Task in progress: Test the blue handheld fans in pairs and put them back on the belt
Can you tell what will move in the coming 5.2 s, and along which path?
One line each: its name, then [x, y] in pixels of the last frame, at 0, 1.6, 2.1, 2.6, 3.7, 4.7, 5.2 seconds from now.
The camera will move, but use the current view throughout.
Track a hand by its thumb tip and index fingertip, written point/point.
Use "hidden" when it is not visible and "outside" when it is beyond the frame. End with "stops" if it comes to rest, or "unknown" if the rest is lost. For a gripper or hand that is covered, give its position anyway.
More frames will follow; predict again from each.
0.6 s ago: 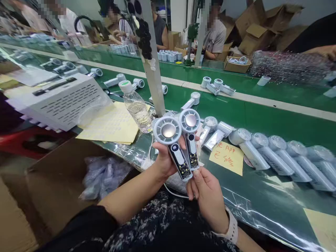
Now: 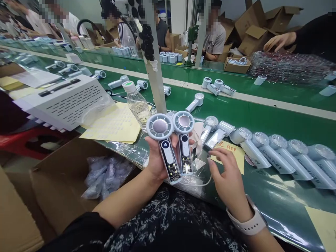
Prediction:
light blue handheld fan: [165, 145] hidden hidden [186, 158] [183, 154] [184, 158] [185, 157]
light blue handheld fan: [184, 140] hidden hidden [205, 148] [202, 152] [201, 147] [203, 151]
white charging cable: [202, 184] hidden hidden hidden hidden hidden [208, 174]
small round black display cover: [184, 139] hidden hidden [205, 153] [209, 154] [202, 172] [219, 172]
right hand: [210, 160]/[207, 158] [204, 158]/[204, 152] [199, 158]/[202, 154] [205, 152]/[210, 160] [210, 151]/[213, 159] [204, 177]/[199, 180] [217, 172]/[217, 179]

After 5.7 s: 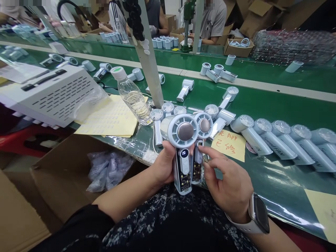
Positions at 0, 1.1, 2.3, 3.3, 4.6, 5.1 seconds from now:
light blue handheld fan: [183, 148] [179, 149] [185, 151] [189, 151] [181, 139] [187, 136]
light blue handheld fan: [201, 143] [202, 151] [206, 149] [208, 148] [218, 147] [228, 146]
small round black display cover: [205, 159] [211, 164] [207, 152] [208, 150] [221, 150] [228, 148]
left hand: [161, 142]/[189, 157] [160, 133]/[188, 158] [163, 140]/[197, 162] [169, 142]/[199, 162] [181, 146]/[189, 140] [196, 154]/[194, 141]
right hand: [205, 163]/[202, 170] [212, 169]/[213, 180] [207, 150]/[212, 159] [206, 147]/[212, 156] [211, 163]/[209, 145] [221, 157]/[215, 146]

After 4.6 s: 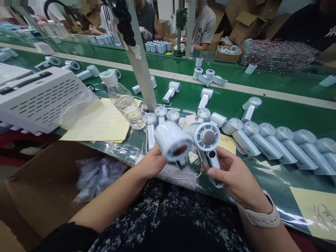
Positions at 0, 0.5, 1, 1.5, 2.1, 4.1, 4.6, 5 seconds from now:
light blue handheld fan: [173, 143] [178, 141] [183, 142] [180, 143] [182, 146] [165, 163] [160, 173] [98, 165]
light blue handheld fan: [209, 150] [218, 150] [216, 148] [213, 152] [217, 149] [181, 166] [178, 169] [122, 156]
light blue handheld fan: [251, 108] [251, 108] [251, 108] [251, 108] [251, 108] hidden [172, 104] [158, 105]
light blue handheld fan: hidden hidden hidden hidden hidden hidden [162, 117] [143, 121]
small round black display cover: [212, 154] [218, 151] [216, 148] [213, 153] [217, 150] [182, 164] [150, 161] [122, 158]
left hand: [173, 151]/[181, 145] [187, 159]/[186, 145] [186, 159]/[189, 146] [185, 157]/[189, 142] [188, 156]/[190, 148] [157, 151]/[176, 168] [145, 178]/[168, 186] [71, 170]/[115, 171]
right hand: [202, 167]/[201, 148] [211, 161]/[207, 150] [211, 159]/[204, 152] [211, 160]/[202, 154] [216, 154]/[204, 153] unknown

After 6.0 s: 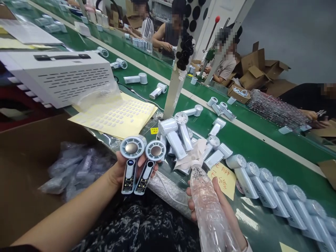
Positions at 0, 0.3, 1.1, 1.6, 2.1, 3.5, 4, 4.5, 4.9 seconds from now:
light blue handheld fan: [131, 162] [132, 161] [128, 167] [130, 163] [183, 173] [183, 206] [183, 183] [209, 175] [226, 183]
light blue handheld fan: [150, 165] [151, 163] [147, 168] [149, 165] [203, 179] [205, 213] [204, 192] [233, 190] [246, 198]
clear plastic water bottle: [209, 210] [215, 211] [148, 92] [159, 106] stops
small whitish wiping cloth: [192, 157] [192, 157] [192, 157] [192, 157] [228, 162] [204, 181] [216, 152] [230, 158] [246, 166]
small round black display cover: [150, 165] [151, 163] [148, 168] [149, 165] [203, 178] [207, 211] [205, 191] hidden hidden
left hand: [118, 154]/[139, 168] [119, 153]/[140, 166] [114, 159]/[138, 174] [117, 156]/[138, 170] [173, 158]/[190, 183] [192, 177]/[199, 213] [176, 165]/[190, 195] [215, 173]/[218, 167] [238, 199]/[228, 174]
right hand: [211, 177]/[190, 184] [216, 175]/[195, 180] [136, 92]/[155, 79] [205, 135]/[203, 135] [228, 165]/[225, 165] [192, 175]/[188, 170] [213, 152]/[224, 141] [242, 209]/[232, 183] [250, 191]/[235, 188]

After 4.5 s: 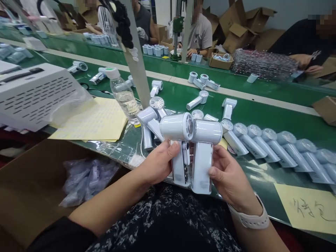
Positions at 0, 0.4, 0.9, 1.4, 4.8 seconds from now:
light blue handheld fan: [178, 146] [195, 148] [196, 147] [198, 149] hidden
light blue handheld fan: [204, 152] [222, 156] [228, 157] [222, 155] hidden
light blue handheld fan: [197, 100] [197, 100] [197, 100] [197, 100] [224, 106]
light blue handheld fan: [228, 109] [228, 109] [228, 109] [228, 109] [235, 102]
left hand: [179, 142]/[190, 136] [201, 157]/[201, 140] [196, 145]/[203, 139] [198, 151]/[200, 139] [173, 177]/[180, 176]
right hand: [208, 165]/[205, 146] [225, 149]/[211, 150] [235, 151]/[222, 148] [229, 148]/[220, 141] [223, 109]/[226, 108]

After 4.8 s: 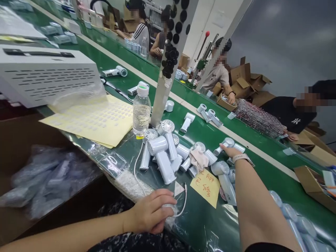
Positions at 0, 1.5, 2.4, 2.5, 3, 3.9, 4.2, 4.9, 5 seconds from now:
light blue handheld fan: [224, 146] [175, 175] [171, 167] [175, 170] [168, 172] [173, 190] [184, 210] [183, 219] [185, 213]
light blue handheld fan: [238, 149] [185, 175] [189, 166] [190, 166] [190, 168] [190, 189] [197, 218] [193, 235] [194, 231]
small whitish wiping cloth: [199, 159] [199, 159] [199, 159] [199, 159] [199, 159] [202, 159] [206, 178] [192, 180] [193, 174]
white charging cable: [171, 215] [186, 220] [159, 240] [159, 247] [162, 241] [199, 220] hidden hidden hidden
left hand: [164, 215]/[172, 217] [177, 169]/[185, 164] [158, 159]/[178, 174] [159, 163]/[180, 175] [150, 165]/[178, 179] [155, 175]/[175, 199] [174, 180]/[183, 218] [178, 185]/[181, 228] [176, 181]/[179, 226]
right hand: [223, 148]/[226, 148] [193, 186]/[194, 202] [171, 208]/[169, 230] [175, 204]/[167, 221] [181, 204]/[175, 227] [204, 165]/[201, 165] [215, 179]/[208, 178] [187, 180]/[177, 185] [194, 168]/[183, 179]

